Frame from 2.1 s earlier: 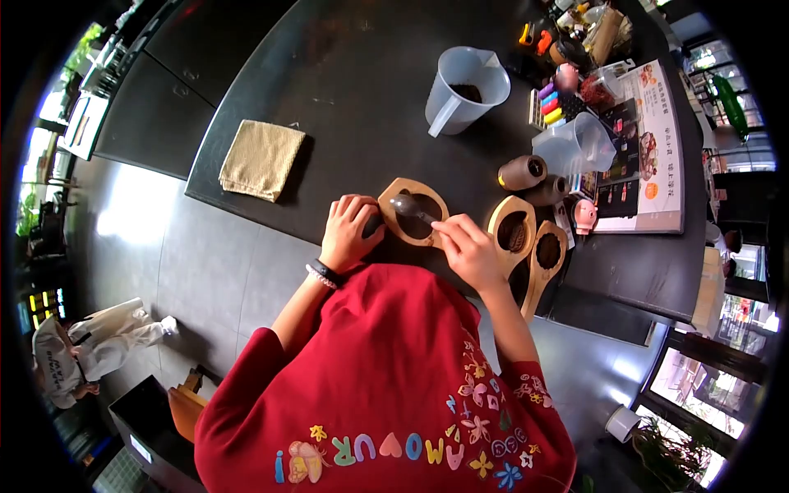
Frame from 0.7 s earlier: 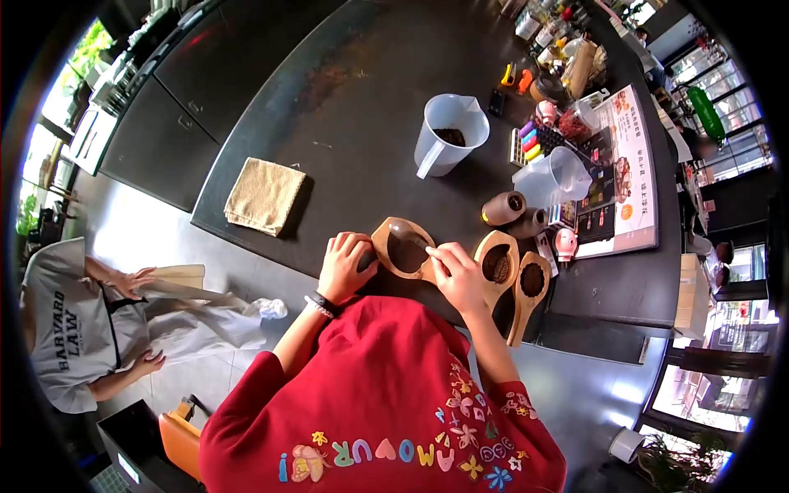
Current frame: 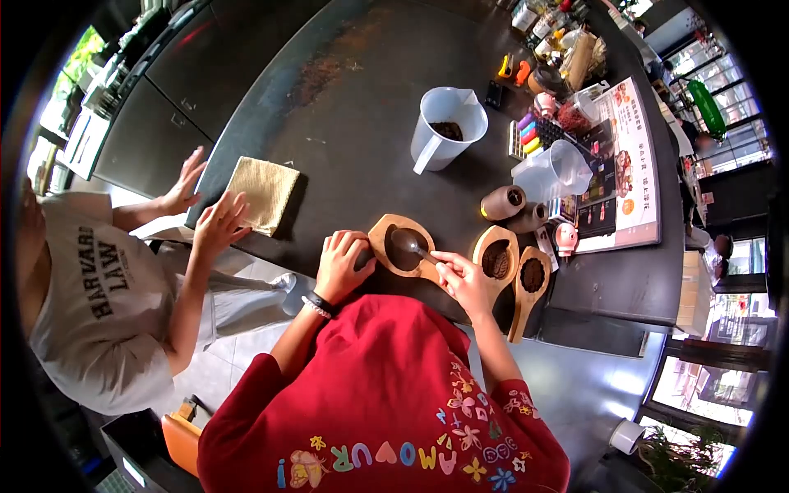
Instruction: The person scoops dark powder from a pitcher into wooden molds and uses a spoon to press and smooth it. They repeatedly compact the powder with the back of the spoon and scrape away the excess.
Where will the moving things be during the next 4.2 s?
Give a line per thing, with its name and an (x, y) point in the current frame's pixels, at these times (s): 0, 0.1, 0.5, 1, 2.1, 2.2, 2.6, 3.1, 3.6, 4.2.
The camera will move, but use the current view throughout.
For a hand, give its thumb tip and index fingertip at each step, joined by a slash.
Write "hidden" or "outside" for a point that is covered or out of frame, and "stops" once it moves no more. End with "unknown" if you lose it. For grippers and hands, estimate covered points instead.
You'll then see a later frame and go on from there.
metal spoon: (424, 254) (421, 252) (417, 253) (418, 253) (415, 263) (411, 263) (395, 259) stops
left hand: (371, 260)/(367, 247) (372, 259)/(367, 246) (372, 259)/(368, 246) (371, 260)/(367, 247) (372, 259)/(367, 247) (371, 260)/(367, 248) (366, 270)/(365, 261) stops
right hand: (438, 266)/(432, 256) (436, 264)/(430, 255) (428, 262)/(426, 253) (429, 265)/(426, 251) (417, 288)/(419, 263) (411, 290)/(416, 265) (390, 285)/(401, 259) stops

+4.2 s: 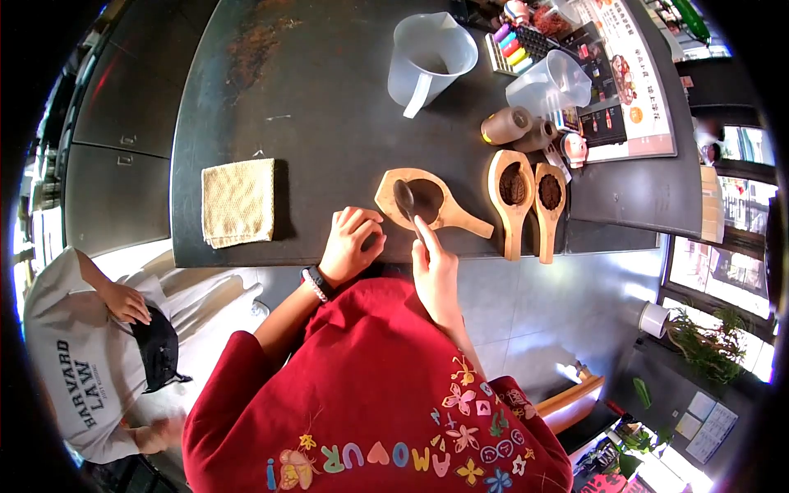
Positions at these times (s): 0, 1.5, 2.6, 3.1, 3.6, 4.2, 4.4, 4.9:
metal spoon: (412, 217) (428, 198) (434, 212) (429, 212) (445, 214) (517, 219) (541, 238) (551, 246)
wooden mold with smooth peach-shaped cavity: (423, 202) (423, 202) (423, 202) (423, 202) (423, 202) (423, 202) (417, 200) (445, 194)
left hand: (382, 237)/(377, 234) (380, 232)/(377, 230) (381, 231)/(378, 230) (380, 231)/(378, 230) (380, 231)/(377, 231) (446, 245)/(459, 227) (468, 236)/(489, 217) (477, 260)/(490, 251)
right hand: (415, 243)/(418, 216) (445, 223)/(440, 204) (452, 228)/(449, 215) (448, 228)/(443, 216) (465, 231)/(461, 219) (521, 245)/(519, 233) (542, 257)/(538, 248) (554, 265)/(549, 258)

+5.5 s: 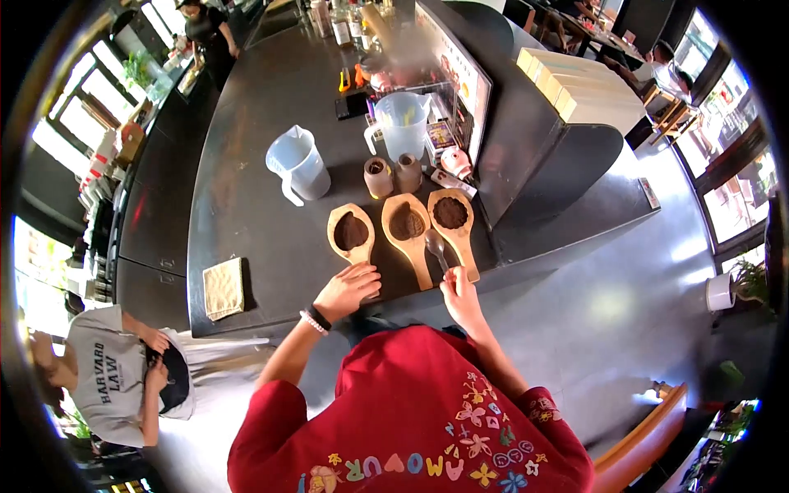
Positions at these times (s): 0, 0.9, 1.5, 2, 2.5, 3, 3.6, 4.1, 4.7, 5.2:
metal spoon: (441, 258) (423, 279) (406, 263) (459, 255) (460, 250) (458, 264) (349, 291) (428, 248) (427, 248) (418, 256)
wooden mold with smooth peach-shaped cavity: (353, 237) (364, 244) (358, 233) (387, 222) (397, 223) (399, 220) (396, 221) hidden hidden hidden
wooden mold with scalloped round cavity: (452, 218) (452, 218) (452, 218) (452, 218) (452, 218) (448, 224) (329, 258) (404, 211) stops
left hand: (370, 293)/(377, 286) (377, 282)/(358, 269) (373, 274)/(352, 266) (400, 264)/(381, 253) (409, 264)/(391, 248) (411, 258)/(394, 249) (347, 285)/(349, 275) (411, 239)/(414, 238) (413, 242)/(392, 244) (409, 252)/(392, 252)
right hand: (439, 280)/(449, 275) (426, 290)/(437, 276) (410, 278)/(423, 271) (451, 268)/(469, 269) (460, 263)/(475, 259) (452, 279)/(468, 277) (358, 308)/(370, 292) (411, 269)/(427, 260) (407, 270)/(422, 264) (409, 277)/(428, 273)

